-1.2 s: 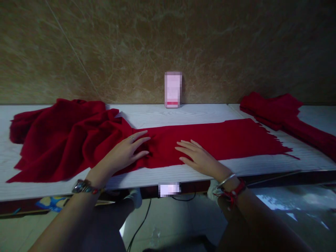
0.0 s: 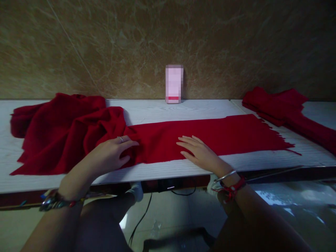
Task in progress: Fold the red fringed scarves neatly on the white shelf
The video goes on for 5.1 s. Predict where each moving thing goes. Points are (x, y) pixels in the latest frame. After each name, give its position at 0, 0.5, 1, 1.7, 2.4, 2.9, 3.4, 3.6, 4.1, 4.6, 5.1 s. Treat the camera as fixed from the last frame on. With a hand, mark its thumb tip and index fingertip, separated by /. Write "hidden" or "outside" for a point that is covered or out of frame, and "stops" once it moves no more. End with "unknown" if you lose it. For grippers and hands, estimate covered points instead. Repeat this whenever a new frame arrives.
long red fringed scarf: (150, 142) (150, 142) (158, 142) (158, 142) (158, 142) (158, 142) (152, 143) (152, 144) (152, 143) (157, 143) (173, 141)
left hand: (129, 153)/(138, 147) (130, 160)/(134, 163) (154, 154)/(157, 141) (154, 151)/(157, 140) (154, 153)/(153, 137) (149, 142)/(149, 131) (144, 129)/(145, 130) (140, 125)/(143, 127) (139, 125)/(142, 122) (147, 133)/(147, 127) (157, 140)/(154, 131)
right hand: (182, 152)/(174, 145) (181, 152)/(175, 144) (174, 159)/(167, 153) (168, 164)/(159, 158) (170, 152)/(165, 140) (163, 155)/(163, 137) (163, 152)/(162, 138) unknown

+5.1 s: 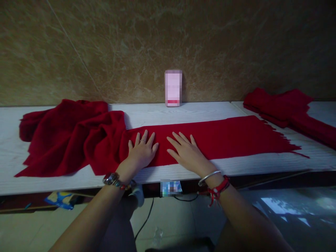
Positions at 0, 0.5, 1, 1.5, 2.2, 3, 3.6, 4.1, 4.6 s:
long red fringed scarf: (160, 145) (160, 145) (160, 145) (160, 145) (160, 145) (160, 145) (160, 145) (160, 145) (152, 145)
left hand: (156, 143)/(153, 134) (156, 144)/(154, 135) (166, 142)/(163, 133) (169, 138)/(165, 129) (171, 136)/(167, 129) (151, 148)/(150, 137) (182, 135)/(185, 125) (151, 164)/(156, 156) (131, 164)/(144, 160)
right hand: (167, 151)/(166, 139) (209, 139)/(207, 131) (193, 145)/(187, 136) (226, 131)/(222, 123) (236, 120)/(235, 116) (188, 150)/(183, 140) (216, 159)/(203, 156) (186, 162)/(180, 161) (167, 165)/(165, 167)

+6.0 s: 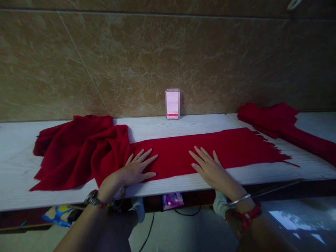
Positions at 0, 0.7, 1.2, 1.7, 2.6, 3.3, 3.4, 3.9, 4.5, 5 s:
long red fringed scarf: (163, 157) (163, 157) (163, 157) (163, 157) (161, 157) (181, 150) (191, 150) (177, 149) (166, 153) (155, 156)
left hand: (156, 173)/(158, 157) (182, 157)/(176, 144) (174, 149)/(173, 140) (167, 149)/(167, 141) (172, 138)/(171, 139) (200, 104)/(204, 101) (216, 99)/(221, 96) (231, 130)/(234, 130) (238, 159)/(230, 143) (204, 163)/(213, 162)
right hand: (192, 166)/(186, 154) (223, 158)/(222, 149) (218, 159)/(215, 149) (214, 157)/(209, 147) (182, 168)/(178, 167) (240, 135)/(230, 132) (264, 131)/(252, 127) (275, 156)/(265, 158) (254, 154)/(241, 150) (252, 159)/(237, 154)

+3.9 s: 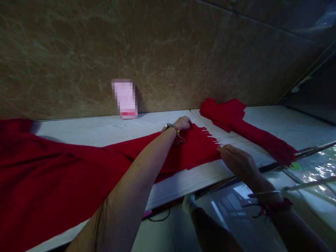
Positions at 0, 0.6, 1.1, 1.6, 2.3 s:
long red fringed scarf: (121, 160) (108, 167) (87, 174) (74, 172) (75, 182)
left hand: (190, 127)/(192, 127) (190, 160)/(185, 143) (154, 172)/(166, 168) (148, 161)/(158, 158) (141, 183)/(153, 172)
right hand: (223, 152)/(216, 154) (205, 153)/(195, 149) (204, 158)/(193, 154) (201, 160)/(193, 155) (208, 162)/(196, 158)

